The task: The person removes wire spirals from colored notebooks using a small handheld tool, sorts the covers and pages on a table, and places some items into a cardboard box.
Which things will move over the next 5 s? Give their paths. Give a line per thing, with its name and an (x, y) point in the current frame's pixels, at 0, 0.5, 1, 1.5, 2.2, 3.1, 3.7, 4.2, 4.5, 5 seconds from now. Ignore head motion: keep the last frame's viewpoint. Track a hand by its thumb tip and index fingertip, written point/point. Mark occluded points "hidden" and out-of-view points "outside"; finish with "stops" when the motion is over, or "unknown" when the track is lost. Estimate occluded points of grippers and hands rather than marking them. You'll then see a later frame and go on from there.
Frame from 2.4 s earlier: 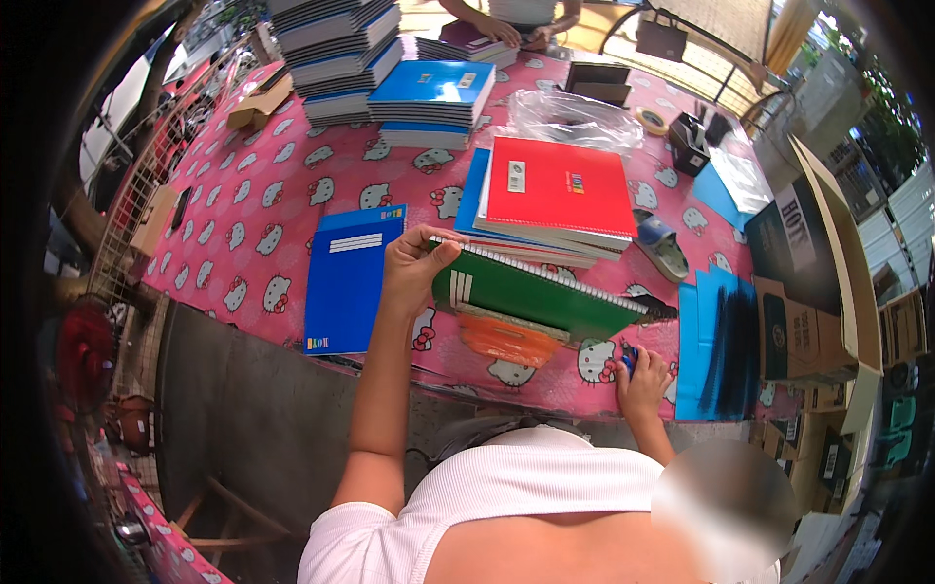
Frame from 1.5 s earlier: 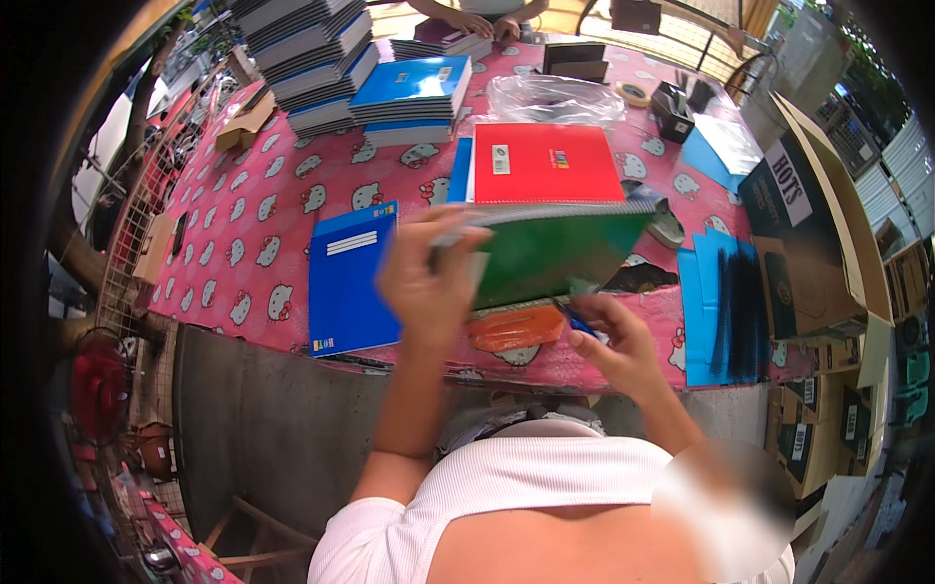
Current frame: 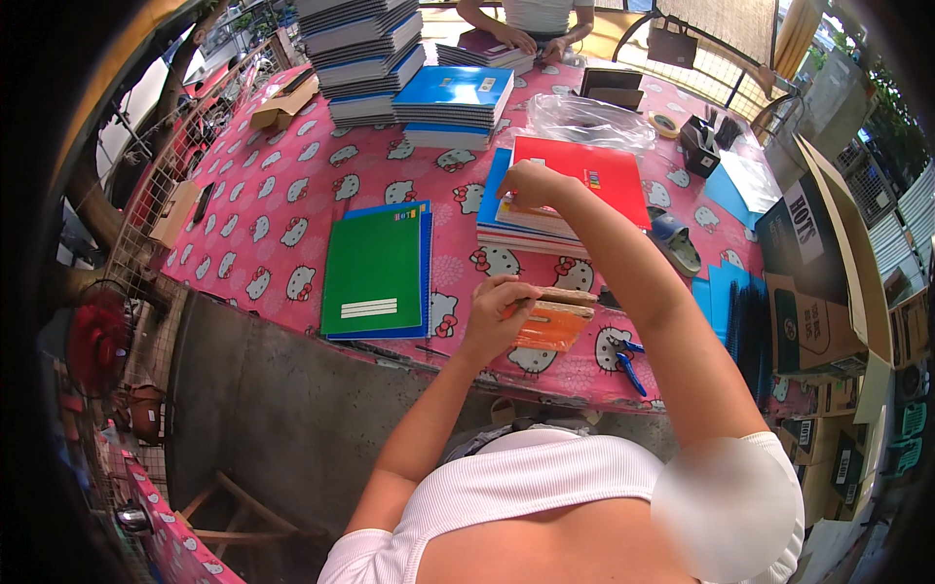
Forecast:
red notebook: (587, 178) (557, 209) (584, 268) (569, 278) (632, 272) (620, 276) (613, 284) (604, 307) (600, 303) (600, 280)
black spiral coil: hidden hidden hidden hidden (736, 323) (698, 316) (692, 322) (699, 349) (706, 332) (679, 314)
orange wooden notebook holder: (549, 318) (537, 325) (537, 325) (537, 325) (537, 325) (537, 325) (537, 325) (543, 291) (555, 289) (571, 313)
left hand: (531, 303)/(534, 293) (500, 212)/(500, 197) (512, 264)/(502, 244) (521, 283)/(462, 229) (622, 280)/(619, 269) (632, 301)/(627, 287) (635, 306)/(630, 293) (604, 358)/(618, 346) (606, 356)/(620, 343) (633, 302)/(626, 284)
right hand: (515, 206)/(497, 197) (564, 240)/(578, 180) (604, 313)/(611, 294) (588, 327)/(607, 299) (740, 303)/(745, 302) (662, 304)/(663, 290) (656, 304)/(650, 291) (647, 356)/(638, 343) (647, 357)/(638, 347) (657, 317)/(657, 301)

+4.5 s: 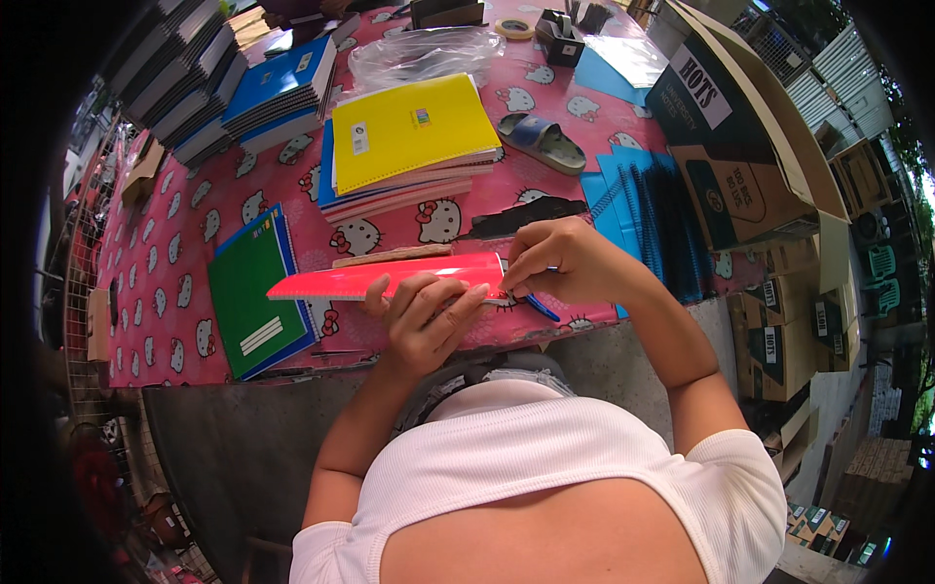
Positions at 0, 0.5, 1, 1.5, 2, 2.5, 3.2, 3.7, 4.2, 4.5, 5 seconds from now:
red notebook: (389, 277) (378, 253) (376, 249) (372, 252) (363, 255) (371, 266) (375, 250) (398, 257) (400, 253) (392, 266) (391, 262)
blue and gray slide sandal: (542, 143) (542, 143) (542, 143) (542, 143) (542, 143) (603, 91) (549, 155) (473, 189) (419, 196) (427, 172) (401, 152)
black spiral coil: (587, 241) (544, 231) (535, 221) (521, 222) (510, 238) (521, 247) (504, 230) (486, 237) (458, 226) (466, 243) (427, 238)
orange wooden notebook holder: (392, 255) (383, 294) stops
left hand: (476, 307)/(481, 289) (481, 237)/(464, 220) (463, 233)/(448, 213) (463, 236)/(451, 219) (458, 248)/(447, 234) (455, 260)/(429, 240) (447, 246)/(424, 226) (404, 249)/(382, 232) (388, 261)/(361, 246) (383, 265)/(351, 248) (344, 260)/(306, 251)
right hand: (522, 292)/(505, 287) (517, 244)/(510, 226) (511, 220)/(505, 196) (491, 223)/(506, 205) (499, 227)/(499, 221) (568, 116)/(566, 101) (536, 205)/(501, 170) (479, 222)/(451, 194) (459, 215)/(425, 187) (437, 217)/(415, 197) (401, 222)/(372, 193)

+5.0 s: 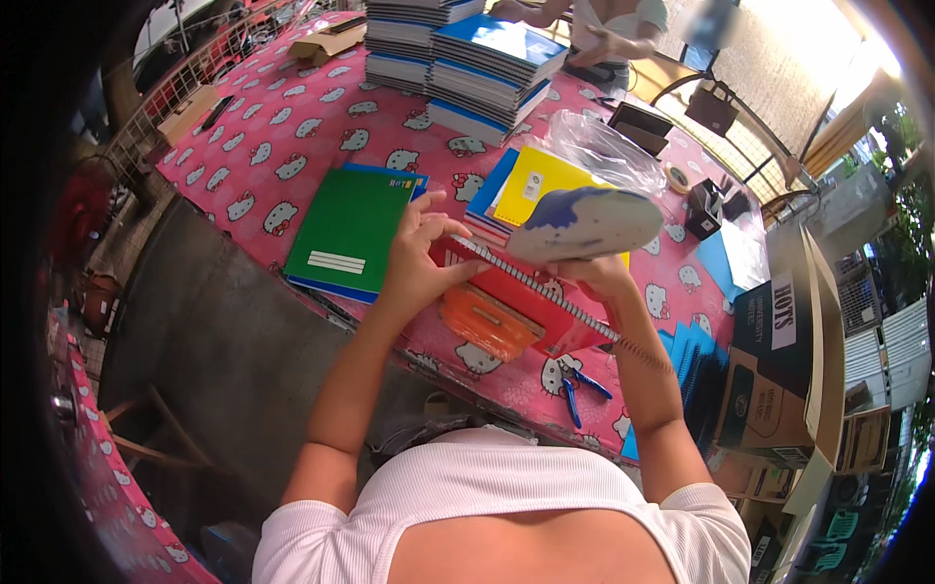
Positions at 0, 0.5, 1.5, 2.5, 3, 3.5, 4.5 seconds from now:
red notebook: (519, 296) (510, 288) (568, 279) (454, 208) (365, 236) (360, 242) (357, 239)
yellow notebook: (552, 187) (552, 187) (552, 187) (552, 187) (552, 187) (578, 194) (539, 176)
blue and gray slide sandal: (584, 226) (510, 220) (651, 291) stops
black spiral coil: (558, 299) (540, 288) (580, 259) (481, 178) (413, 250) (414, 250) hidden
left hand: (484, 266)/(461, 234) (451, 241)/(444, 209) (525, 233)/(518, 220) (293, 141)/(289, 139) (417, 196)/(403, 166) (408, 245)/(394, 210) (481, 189)/(480, 163)
right hand: (538, 271)/(531, 234) (519, 247)/(506, 219) (576, 403)/(600, 373) (570, 385)/(588, 372) (502, 212)/(494, 193) (513, 215)/(497, 194) (638, 223)/(693, 188)

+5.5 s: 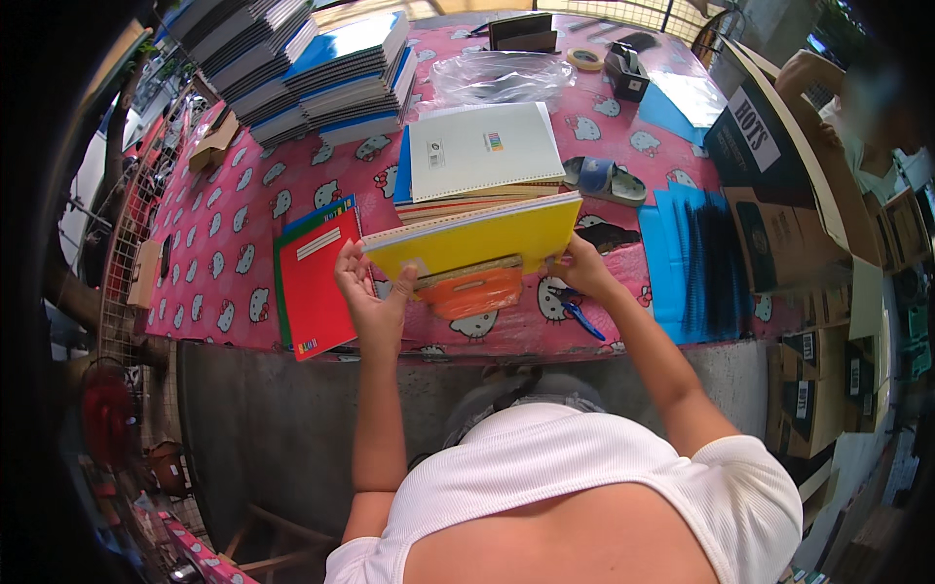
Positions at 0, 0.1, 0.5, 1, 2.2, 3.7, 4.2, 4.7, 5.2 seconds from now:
yellow notebook: (470, 241) (477, 241) (468, 247) (497, 249) (509, 267) (502, 268) (497, 291) (497, 294) (486, 266)
black spiral coil: hidden hidden hidden hidden (595, 258) (620, 252) (621, 295) (635, 282) (617, 248)
orange wooden notebook holder: (472, 289) (472, 289) (472, 289) (472, 289) (472, 289) (472, 289) (468, 261) (477, 265) (496, 305)
left hand: (401, 260)/(370, 243) (400, 252)/(372, 241) (410, 269)/(384, 251) (432, 223)/(396, 198) (523, 261)/(520, 216) (544, 245)/(528, 239) (539, 313)/(535, 297) (547, 308)/(538, 293) (540, 249)/(527, 232)
right hand: (542, 263)/(544, 235) (539, 246)/(544, 210) (522, 262)/(525, 237) (547, 284)/(557, 250) (559, 276)/(562, 254) (583, 245)/(572, 231) (578, 300)/(563, 286) (583, 308)/(573, 303) (578, 243)/(577, 227)

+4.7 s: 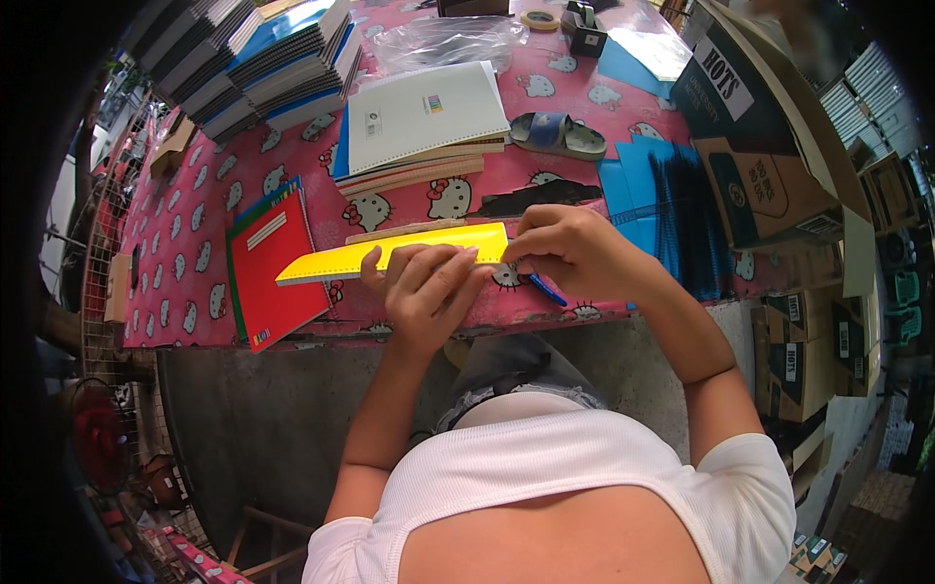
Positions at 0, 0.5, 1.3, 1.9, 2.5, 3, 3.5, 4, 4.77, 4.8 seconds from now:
yellow notebook: (394, 254) (388, 229) (388, 230) (389, 231) (384, 238) (380, 235) (390, 229) (399, 236) (417, 231) (413, 221)
blue and gray slide sandal: (557, 136) (557, 136) (557, 136) (557, 136) (541, 132) (519, 177) (499, 161) (505, 127) (406, 175) (394, 175)
black spiral coil: (584, 234) (561, 197) (540, 192) (527, 191) (547, 210) (529, 214) (519, 198) (488, 203) (464, 204) (461, 194)
orange wooden notebook holder: (406, 231) (425, 269) stops
left hand: (486, 271)/(472, 255) (474, 207)/(457, 189) (471, 210)/(460, 193) (472, 206)/(459, 193) (471, 222)/(453, 205) (466, 227)/(446, 215) (465, 220)/(444, 200) (426, 227)/(398, 209) (384, 218)/(337, 204) (379, 212)/(332, 200)
right hand: (526, 268)/(514, 263) (515, 195)/(512, 178) (526, 194)/(518, 174) (492, 197)/(501, 181) (534, 123)/(545, 109) (529, 202)/(513, 165) (521, 180)/(499, 146) (499, 194)/(467, 161) (437, 183)/(411, 164) (433, 187)/(409, 170)

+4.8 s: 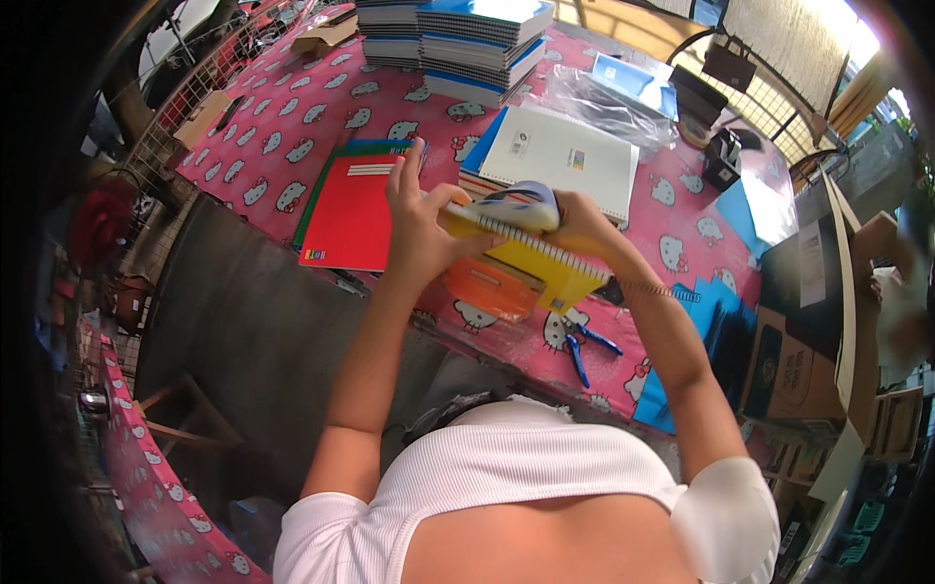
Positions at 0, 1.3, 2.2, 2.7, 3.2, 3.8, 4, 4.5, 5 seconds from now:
yellow notebook: (517, 258) (506, 263) (499, 262) (507, 264) (542, 263) (576, 263) (488, 204) (359, 218) (355, 207)
blue-handled cutting pliers: (581, 347) (581, 347) (581, 347) (581, 347) (547, 375) (518, 291) (561, 319) (572, 355) (572, 355)
blue and gray slide sandal: (517, 207) (505, 182) (474, 191) (652, 235) stops
black spiral coil: (567, 261) (540, 262) (522, 264) (520, 255) (548, 232) (579, 236) (497, 155) (311, 206) (311, 202)
left hand: (494, 233)/(463, 197) (433, 215)/(414, 177) (424, 215)/(422, 184) (427, 200)/(433, 190) (477, 208)/(471, 194) (517, 229)/(512, 221) (377, 162)/(365, 163) (303, 237)/(286, 235) (378, 246)/(371, 229)
right hand: (542, 238)/(531, 210) (502, 224)/(480, 191) (481, 229)/(469, 194) (645, 270)/(671, 266) (540, 380)/(561, 352) (550, 293)/(511, 296) (547, 331)/(571, 314) (510, 198)/(518, 175) (505, 183)/(511, 178)

